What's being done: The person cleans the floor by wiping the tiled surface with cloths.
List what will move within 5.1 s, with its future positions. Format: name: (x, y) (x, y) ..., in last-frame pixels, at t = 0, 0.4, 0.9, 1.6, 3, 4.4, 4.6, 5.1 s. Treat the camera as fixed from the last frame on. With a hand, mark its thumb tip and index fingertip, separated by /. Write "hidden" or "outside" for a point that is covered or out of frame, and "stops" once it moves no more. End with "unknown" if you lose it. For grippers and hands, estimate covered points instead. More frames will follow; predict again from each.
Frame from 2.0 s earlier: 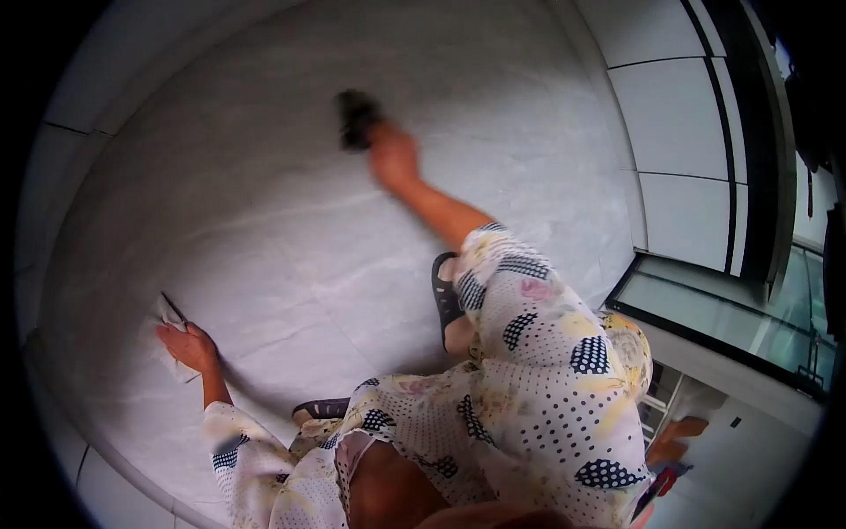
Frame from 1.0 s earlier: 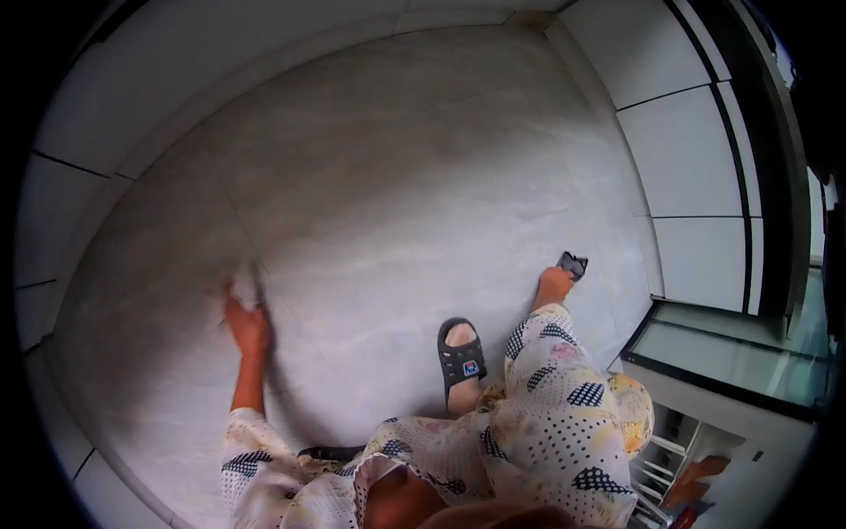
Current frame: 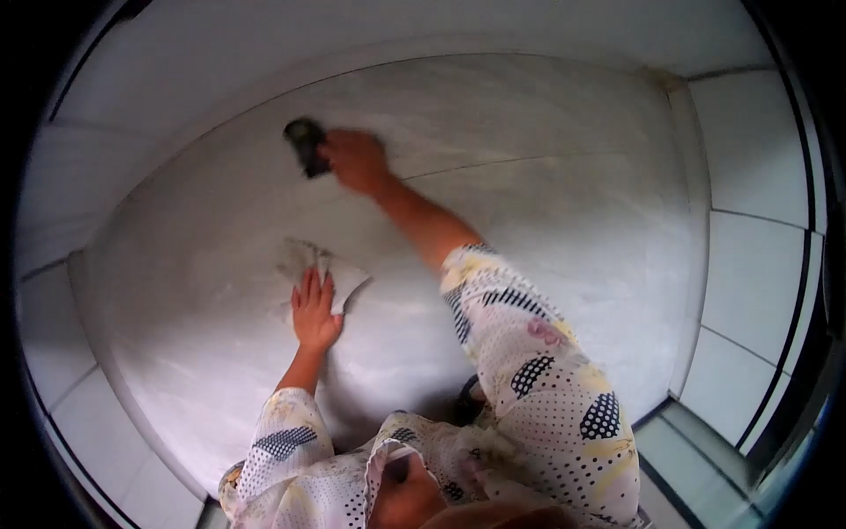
dark gray cloth: (308, 145) (307, 230) (468, 177) (452, 149) (392, 190) (397, 201) stops
white cloth: (321, 275) (351, 274) (363, 248) (400, 253) (200, 183) (226, 296) (317, 284) (229, 366)
left hand: (338, 310)/(328, 276) (398, 287)/(397, 262) (359, 258)/(354, 241) (402, 250)/(407, 224) (220, 170)/(204, 159) (231, 290)/(227, 288) (330, 287)/(321, 267) (223, 353)/(228, 349)
right hand: (340, 162)/(333, 156) (327, 230)/(317, 226) (463, 183)/(469, 171) (446, 173)/(452, 157) (390, 230)/(391, 211) (398, 227)/(399, 213) stops

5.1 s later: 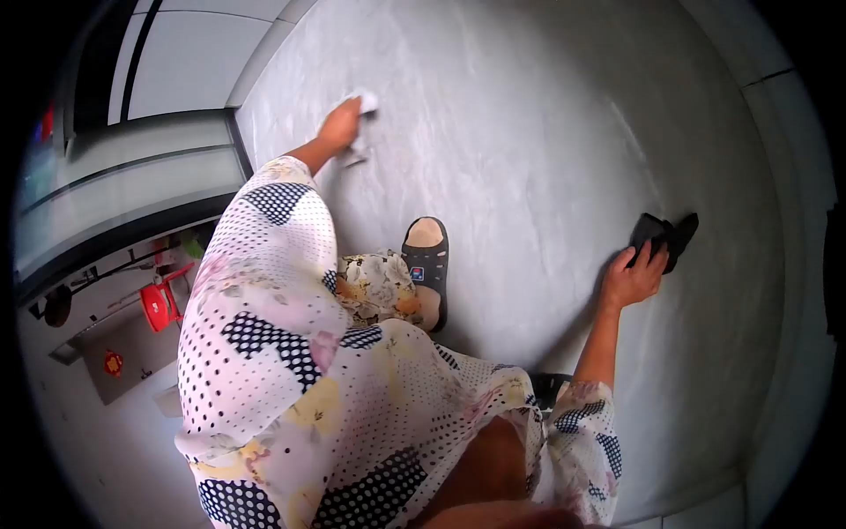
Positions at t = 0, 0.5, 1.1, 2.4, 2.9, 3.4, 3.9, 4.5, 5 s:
dark gray cloth: (664, 238) (664, 237) (678, 244) (665, 222) (598, 98) (638, 142) (638, 145) (664, 157) (726, 235)
white cloth: (358, 122) (569, 86) (422, 8) (455, 155) (469, 106) (467, 95) (456, 148) (399, 54) (439, 67)
left hand: (369, 107)/(377, 109) (565, 106)/(568, 85) (394, 20)/(412, 12) (446, 173)/(467, 161) (473, 120)/(487, 107) (482, 107)/(496, 92) (458, 165)/(472, 154) (395, 57)/(399, 42) (437, 87)/(449, 63)
right hand: (637, 248)/(650, 240) (636, 250)/(650, 241) (644, 257)/(661, 246) (636, 230)/(651, 223) (588, 137)/(594, 117) (615, 175)/(629, 159) (615, 176)/(628, 159) (642, 182)/(652, 169) (715, 231)/(728, 246)

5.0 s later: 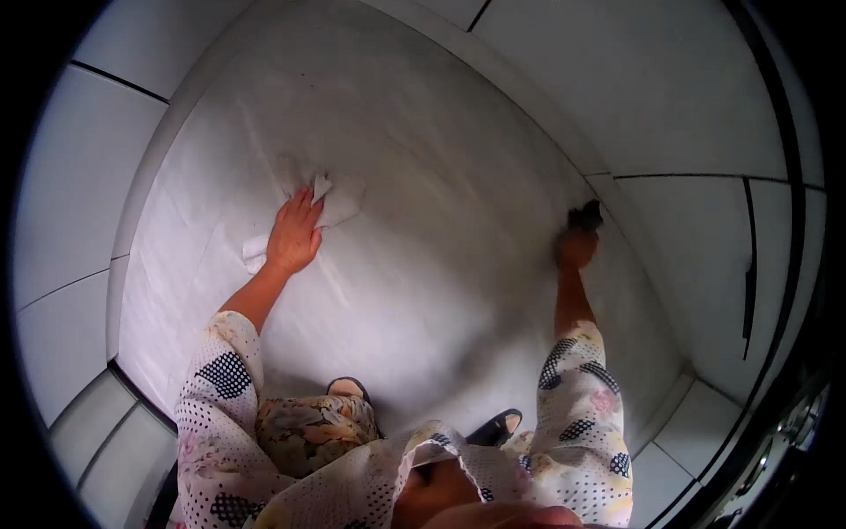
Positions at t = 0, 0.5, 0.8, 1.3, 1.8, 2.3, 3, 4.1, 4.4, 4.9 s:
dark gray cloth: (584, 218) (367, 101) (420, 178) (632, 299) (566, 192) (641, 324) (499, 147) (535, 183) (538, 182) (538, 171)
white cloth: (312, 208) (321, 183) (330, 194) (324, 192) (331, 189) (326, 191) (337, 181) (373, 31) (252, 130) (188, 299)
left hand: (317, 229)/(320, 201) (327, 209)/(333, 180) (324, 210)/(330, 182) (314, 218)/(320, 191) (322, 212)/(323, 184) (316, 210)/(322, 183) (333, 198)/(338, 173) (388, 44)/(369, 29) (271, 143)/(248, 130) (207, 295)/(197, 290)
right hand: (575, 222)/(589, 224) (399, 112)/(397, 103) (445, 187)/(447, 178) (639, 286)/(644, 295) (558, 213)/(559, 206) (636, 337)/(635, 333) (488, 172)/(495, 158) (518, 207)/(524, 199) (522, 206)/(532, 195) (525, 192)/(530, 182)

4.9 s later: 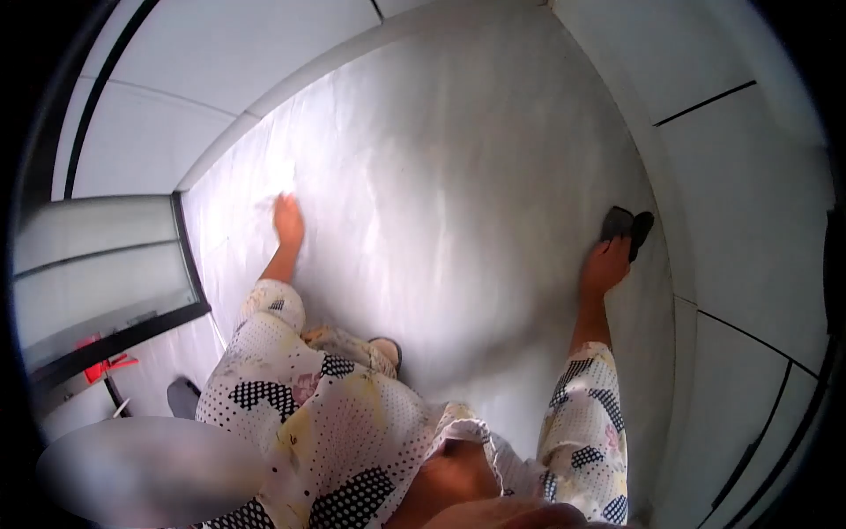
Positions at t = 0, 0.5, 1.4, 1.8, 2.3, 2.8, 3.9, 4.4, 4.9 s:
dark gray cloth: (627, 230) (616, 233) (570, 262) (555, 447) (530, 394) (594, 323) (681, 215) (663, 213) (659, 212)
white cloth: (280, 193) (365, 143) (384, 189) (499, 179) (436, 216) (544, 328) (627, 102) (532, 144) (546, 117)
left hand: (299, 197)/(291, 189) (388, 159)/(382, 137) (366, 183)/(385, 175) (476, 162)/(499, 168) (418, 202)/(438, 210) (526, 334)/(547, 324) (620, 120)/(618, 94) (532, 171)/(527, 144) (549, 133)/(548, 111)
right hand: (608, 242)/(616, 236) (598, 245)/(610, 237) (560, 291)/(562, 276) (544, 441)/(555, 445) (544, 381)/(538, 378) (565, 351)/(579, 332) (663, 236)/(671, 222) (646, 235)/(652, 220) (642, 233)/(649, 218)

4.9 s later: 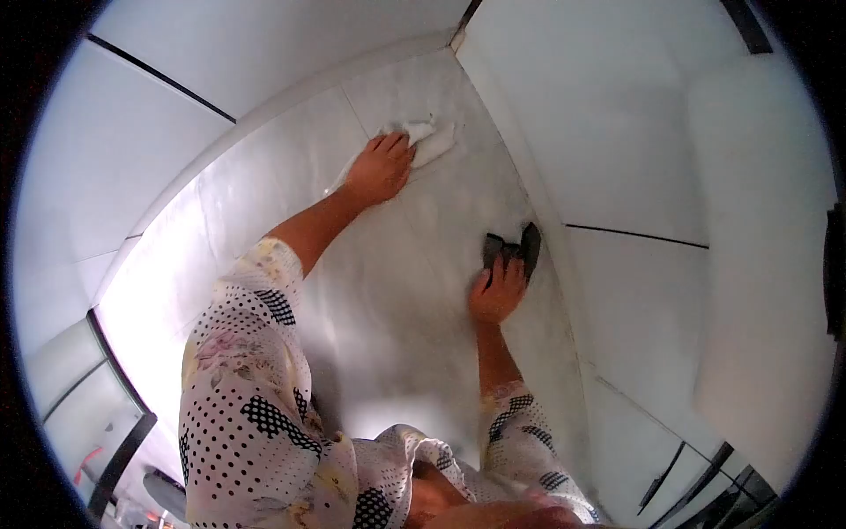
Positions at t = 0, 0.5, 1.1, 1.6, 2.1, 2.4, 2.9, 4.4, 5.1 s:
white cloth: (411, 147) (430, 140) (443, 109) (441, 112) (435, 137) (432, 197) (434, 76) (410, 70) (290, 140)
left hand: (409, 163)/(416, 141) (428, 147)/(433, 136) (437, 128)/(437, 114) (433, 134)/(435, 119) (423, 155)/(425, 143) (439, 222)/(454, 204) (456, 86)/(454, 72) (438, 91)/(434, 71) (300, 154)/(302, 136)

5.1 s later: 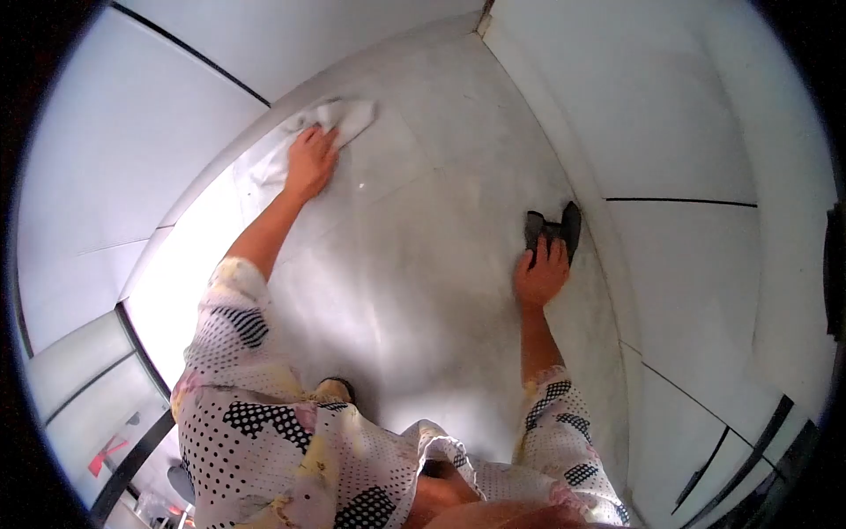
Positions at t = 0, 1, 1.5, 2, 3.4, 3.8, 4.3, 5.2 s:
white cloth: (321, 132) (470, 111) (478, 114) (472, 123) (468, 110) (461, 106) (472, 104) (441, 101)
left hand: (332, 146)/(334, 128) (494, 120)/(495, 107) (497, 123)/(500, 109) (502, 143)/(505, 123) (485, 131)/(491, 118) (481, 124)/(487, 109) (487, 124)/(492, 111) (459, 121)/(464, 101)

